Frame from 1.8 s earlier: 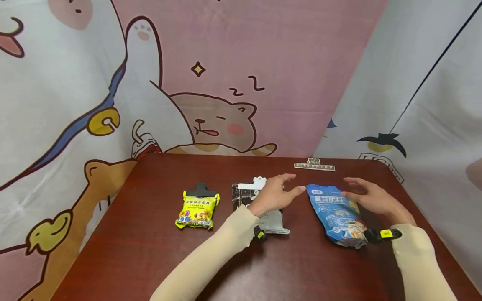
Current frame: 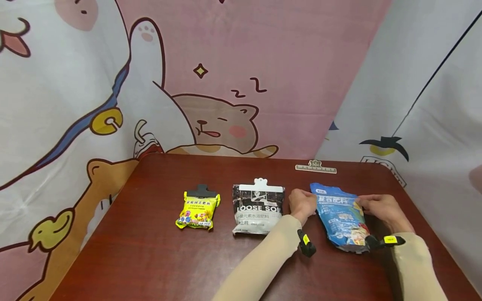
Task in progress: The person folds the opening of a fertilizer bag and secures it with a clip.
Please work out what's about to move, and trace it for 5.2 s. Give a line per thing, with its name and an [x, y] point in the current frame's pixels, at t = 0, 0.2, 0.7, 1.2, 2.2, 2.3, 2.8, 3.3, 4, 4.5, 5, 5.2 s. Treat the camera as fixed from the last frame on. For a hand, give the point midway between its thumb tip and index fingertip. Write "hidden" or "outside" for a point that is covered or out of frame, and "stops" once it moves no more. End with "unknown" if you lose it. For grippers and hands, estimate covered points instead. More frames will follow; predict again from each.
blue fertilizer bag: [341, 217] [343, 216] [347, 213] [349, 218] [354, 230] [354, 231] [355, 233] [355, 235] stops
left hand: [322, 198] [323, 196] [327, 191] [331, 193] [340, 204] [340, 205] [343, 206] [357, 208] [359, 210] [356, 210] stops
right hand: [366, 201] [369, 198] [373, 190] [379, 192] [388, 208] [388, 208] [367, 206] [362, 208] [364, 209] [370, 209] stops

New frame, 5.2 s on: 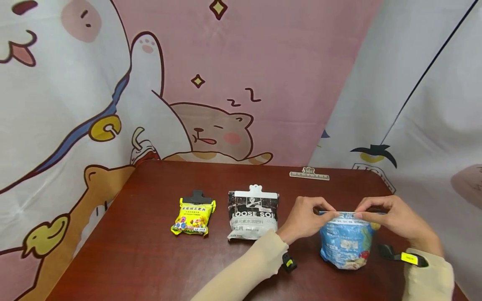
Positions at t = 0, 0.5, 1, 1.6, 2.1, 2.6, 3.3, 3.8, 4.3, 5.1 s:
left hand: [343, 215] [340, 215] [338, 215] [338, 215] [336, 214] [342, 215] [348, 214] [345, 216] [343, 214] [322, 174]
right hand: [363, 215] [367, 217] [370, 217] [375, 218] [379, 216] [373, 213] [363, 214] [378, 215] stops

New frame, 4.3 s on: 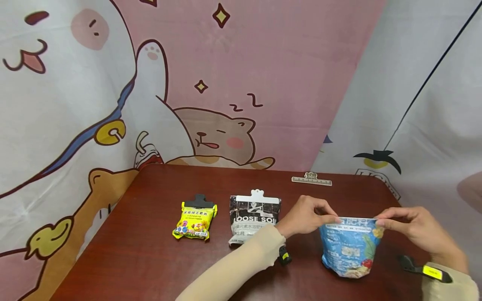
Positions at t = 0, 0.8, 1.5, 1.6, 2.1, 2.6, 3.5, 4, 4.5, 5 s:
piano-key patterned bag clip: [311, 180] [311, 180] [313, 180] [313, 180] [314, 180] [314, 180] [316, 182] [320, 179] stops
left hand: [345, 219] [324, 179] [319, 174] [320, 174] [314, 181] [313, 179] [316, 180] [323, 176] [326, 176] [327, 179]

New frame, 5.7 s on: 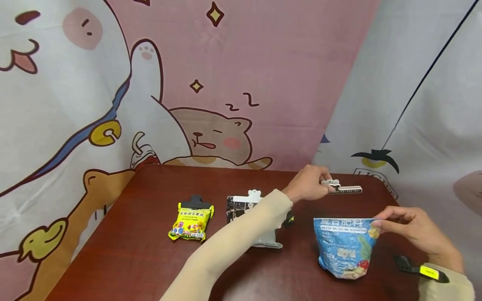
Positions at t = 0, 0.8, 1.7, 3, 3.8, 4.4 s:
piano-key patterned bag clip: [337, 188] [346, 200] [343, 213] [352, 219] stops
left hand: [338, 188] [348, 199] [347, 208] [355, 213] [358, 215] [359, 216]

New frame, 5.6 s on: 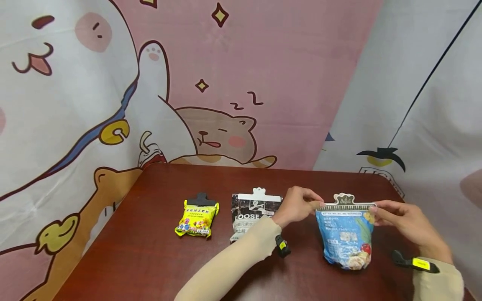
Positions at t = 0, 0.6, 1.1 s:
piano-key patterned bag clip: [345, 204] [337, 202] [332, 205]
left hand: [330, 205] [324, 202] [320, 207]
right hand: [377, 209] [368, 205] [363, 209]

